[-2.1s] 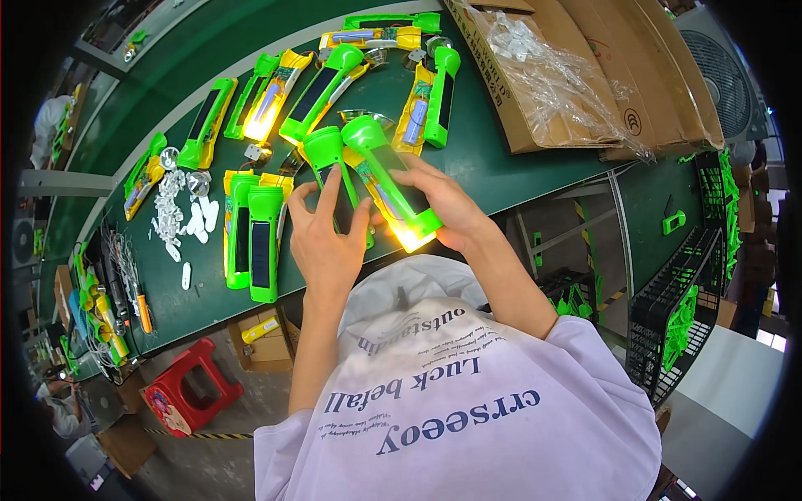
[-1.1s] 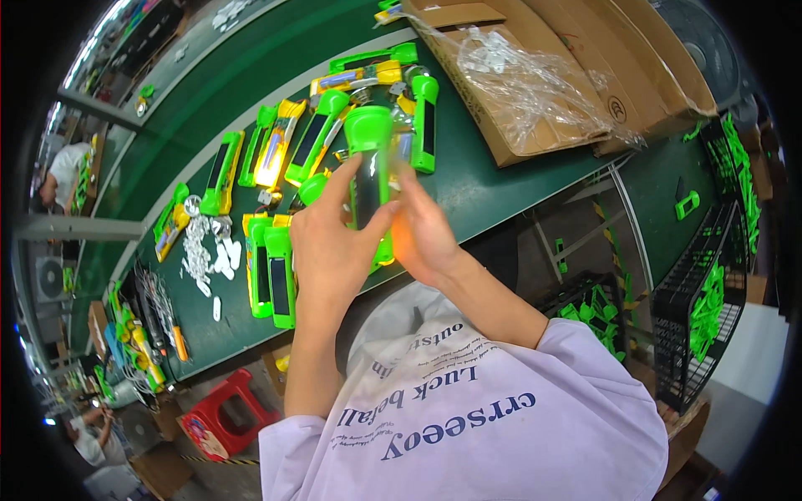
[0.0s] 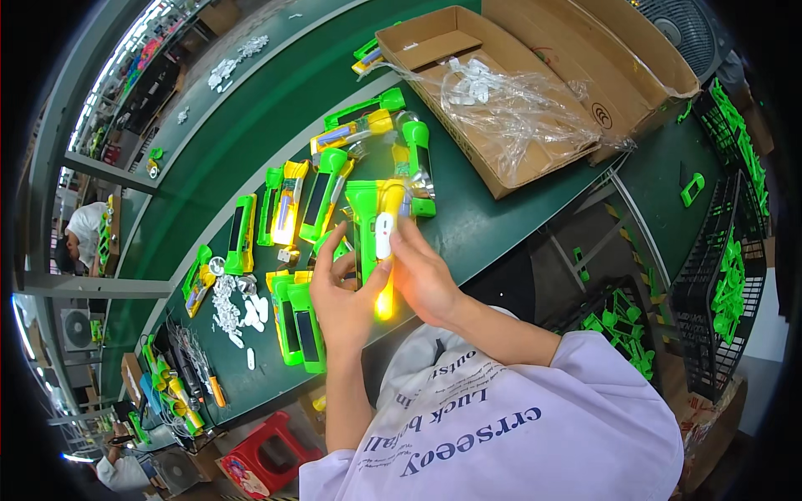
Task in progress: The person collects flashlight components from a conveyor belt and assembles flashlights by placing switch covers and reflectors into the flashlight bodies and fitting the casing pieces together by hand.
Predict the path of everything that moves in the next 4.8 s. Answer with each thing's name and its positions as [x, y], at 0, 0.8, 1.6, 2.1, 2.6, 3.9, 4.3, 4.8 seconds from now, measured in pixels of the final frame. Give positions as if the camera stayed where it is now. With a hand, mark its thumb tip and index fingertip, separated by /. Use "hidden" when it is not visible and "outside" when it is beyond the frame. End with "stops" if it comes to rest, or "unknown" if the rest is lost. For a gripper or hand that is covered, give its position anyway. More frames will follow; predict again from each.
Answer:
green and yellow solar flashlight: [377, 244] [374, 245] [366, 259] [367, 260] [369, 261] [419, 260] [443, 237] [457, 242]
left hand: [387, 266]/[341, 226] [382, 274]/[341, 235] [362, 281]/[338, 244] [378, 275]/[349, 245] [383, 276]/[355, 244] [385, 273]/[384, 270] [256, 306]/[248, 305] [253, 342]/[256, 343]
right hand: [396, 227]/[375, 210] [397, 236]/[374, 225] [392, 243]/[367, 237] [385, 256]/[368, 235] [384, 258]/[369, 235] [403, 287]/[403, 245] [422, 263]/[426, 232] [437, 266]/[441, 233]

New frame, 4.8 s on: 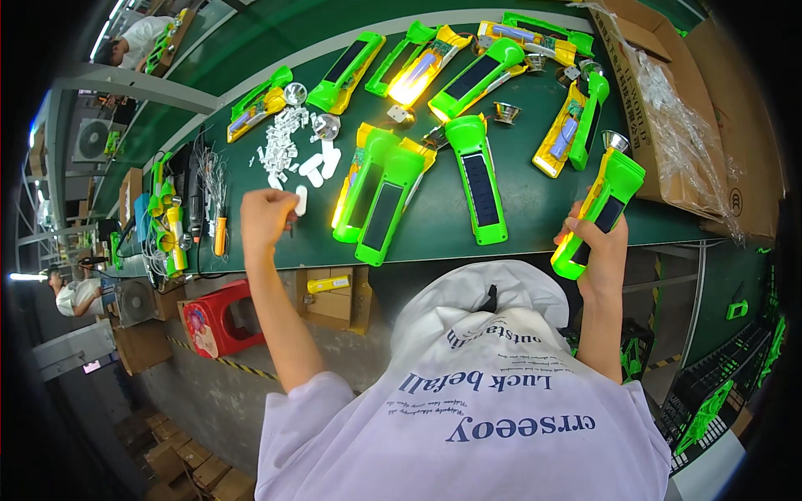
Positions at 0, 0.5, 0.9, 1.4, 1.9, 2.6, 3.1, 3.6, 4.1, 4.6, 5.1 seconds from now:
green and yellow solar flashlight: [599, 213] [587, 217] [580, 223] [585, 230] [584, 229] [577, 228] [576, 228] [567, 230] [567, 231] [554, 239] [545, 229]
white oval cover: [301, 200] [308, 212] [299, 209] [294, 203] [512, 268] [521, 254] [528, 244] [547, 220] [552, 231] [542, 235] [529, 249]
left hand: [294, 194]/[296, 196] [301, 219]/[298, 212] [298, 215]/[299, 197] [291, 213]/[298, 192] [496, 282]/[529, 250] [512, 287]/[548, 265] [524, 262]/[528, 223] [547, 243]/[545, 206] [539, 241]/[550, 218] [546, 236]/[539, 202] [555, 237]/[540, 211]
right hand: [571, 222]/[585, 193] [561, 232]/[568, 195] [553, 245]/[562, 203] [563, 256]/[565, 209] [560, 251]/[562, 200] [563, 254]/[557, 210] [557, 257]/[558, 204] [540, 262]/[554, 195] [535, 262]/[550, 203] [534, 274]/[528, 225] [512, 266]/[540, 238]

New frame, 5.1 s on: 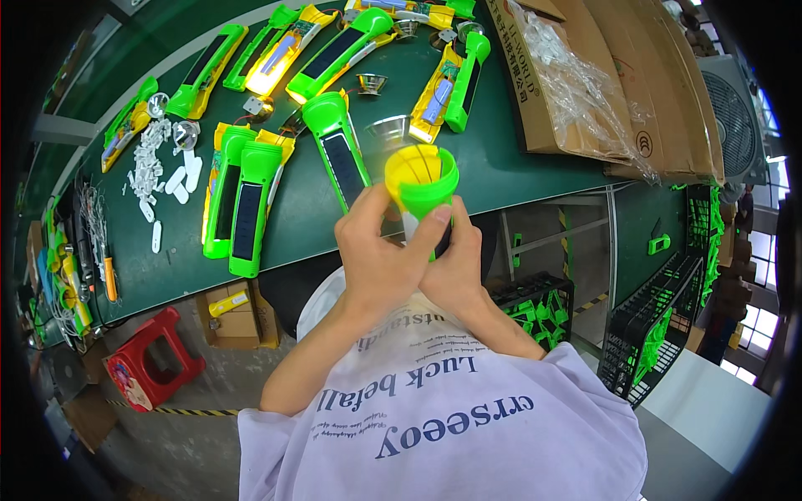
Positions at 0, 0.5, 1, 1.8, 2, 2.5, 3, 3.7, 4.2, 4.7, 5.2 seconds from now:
green and yellow solar flashlight: [424, 200] [413, 205] [418, 250] [403, 204] [407, 196] [404, 199] [385, 228] [394, 213] [429, 197] [460, 193] [417, 192]
white oval cover: [410, 225] [423, 232] [437, 238] [401, 195] [400, 182] [400, 181] [376, 213] [379, 203] [430, 188] [462, 194] [409, 201]
left hand: [435, 207]/[414, 181] [448, 196]/[415, 170] [377, 143]/[364, 182] [389, 264]/[379, 219] [407, 279]/[384, 216] [410, 295]/[394, 243] [403, 311]/[384, 299] [419, 308]/[371, 291] [426, 279]/[392, 288] [440, 275]/[412, 265] [418, 279]/[393, 260]
right hand: [395, 247]/[421, 211] [391, 248]/[417, 200] [438, 254]/[387, 261] [386, 229]/[376, 198] [387, 216]/[387, 188] [389, 226]/[383, 192] [386, 256]/[360, 231] [388, 239]/[374, 213] [400, 225]/[398, 196] [426, 215]/[426, 182] [388, 217]/[413, 160]

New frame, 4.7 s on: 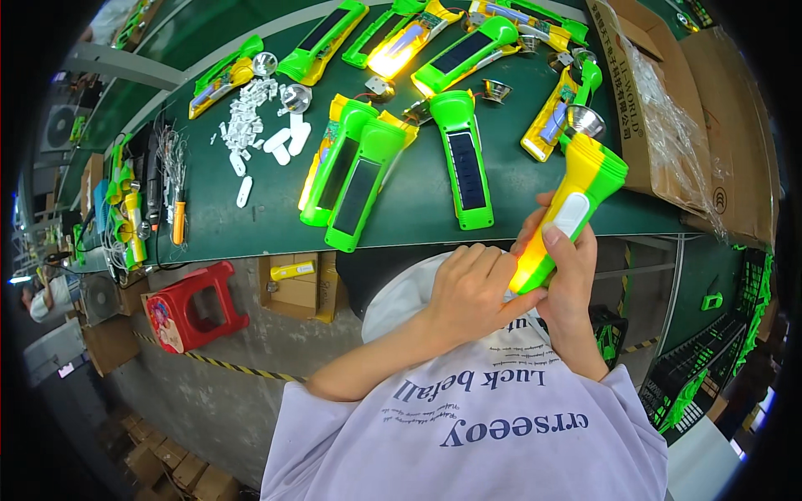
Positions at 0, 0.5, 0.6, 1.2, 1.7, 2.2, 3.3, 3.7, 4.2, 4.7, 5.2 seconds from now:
green and yellow solar flashlight: [566, 215] [530, 205] [533, 204] [501, 231] [502, 242] [503, 247] [511, 223] [580, 237] [576, 244] [556, 249] [557, 262]
white oval cover: [568, 217] [519, 212] [523, 207] [488, 230] [490, 235] [488, 238] [512, 236] [600, 242] [594, 248] [576, 246] [576, 266]
small white switch button: hidden hidden hidden hidden hidden hidden hidden hidden [240, 155] [342, 188] [552, 276]
left hand: [529, 288]/[508, 274] [508, 287]/[490, 265] [497, 290]/[484, 268] [489, 254]/[492, 208] [490, 257]/[487, 221] [482, 257]/[502, 217] [514, 248]/[461, 155] [277, 149]/[276, 143] [251, 149]/[246, 149] [302, 172]/[295, 168] [529, 276]/[543, 263]
right hand: [537, 230]/[538, 198] [505, 224]/[531, 175] [505, 224]/[527, 176] [487, 293]/[493, 194] [502, 306]/[492, 199] [501, 310]/[493, 205] [489, 268]/[507, 209] [555, 256]/[555, 224] [554, 257]/[553, 236] [552, 284]/[529, 257] [549, 310]/[511, 269]

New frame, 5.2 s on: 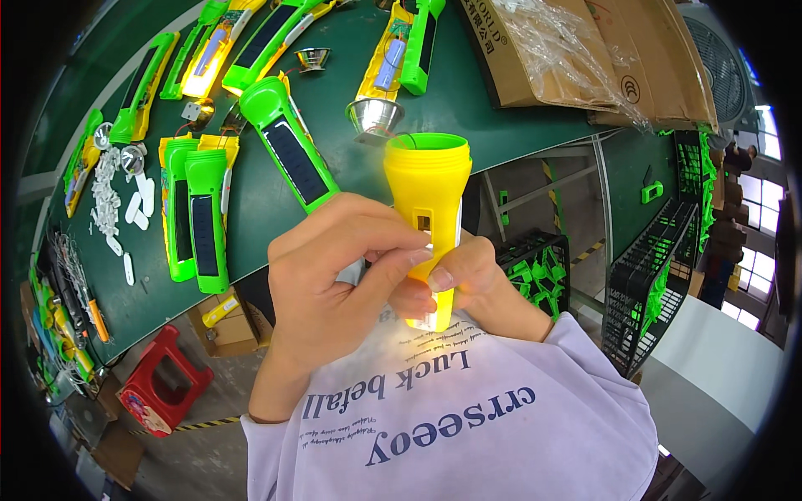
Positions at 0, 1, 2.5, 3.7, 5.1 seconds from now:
green and yellow solar flashlight: [429, 228] [433, 246] [150, 18] [102, 39] [102, 39]
green and yellow solar flashlight: hidden outside outside outside [365, 66]
white oval cover: [459, 223] [454, 242] hidden hidden hidden
left hand: [401, 256]/[407, 238] [414, 233]/[432, 211] [145, 53]/[138, 54] outside [292, 89]/[286, 79]
right hand: [440, 286]/[381, 253] [410, 298]/[391, 270] [439, 155]/[464, 119] [424, 157]/[427, 141] [396, 53]/[346, 64]

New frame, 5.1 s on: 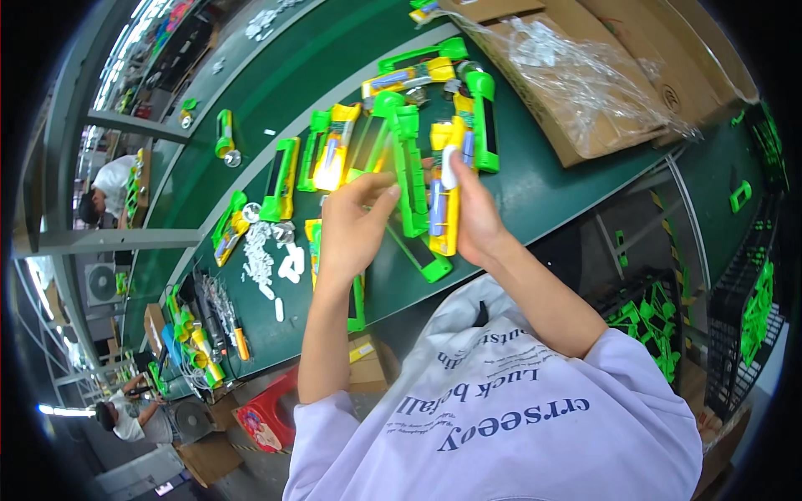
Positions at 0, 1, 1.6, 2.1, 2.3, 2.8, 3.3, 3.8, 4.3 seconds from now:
green and yellow solar flashlight: [429, 179] [453, 202] [449, 208] [453, 210] [455, 210] [458, 214] [459, 227] [475, 219] [475, 223]
small white plastic strip: hidden [343, 204] [443, 285] [450, 280] [454, 280] [465, 289] [485, 294] [497, 286] hidden
left hand: [393, 190]/[388, 181] [332, 188]/[335, 192] [436, 284]/[444, 286] [441, 281]/[447, 289] [441, 282]/[448, 293] [458, 282]/[464, 279] [353, 243]/[402, 231] [427, 243]/[432, 215] [475, 283]/[447, 234]
right hand: [457, 151]/[427, 165] [486, 171]/[441, 181] [491, 185]/[444, 185] [492, 193]/[445, 185] [493, 195]/[452, 186] [505, 193]/[454, 184] [515, 212]/[459, 203] [517, 213]/[474, 197] [503, 203]/[469, 191]

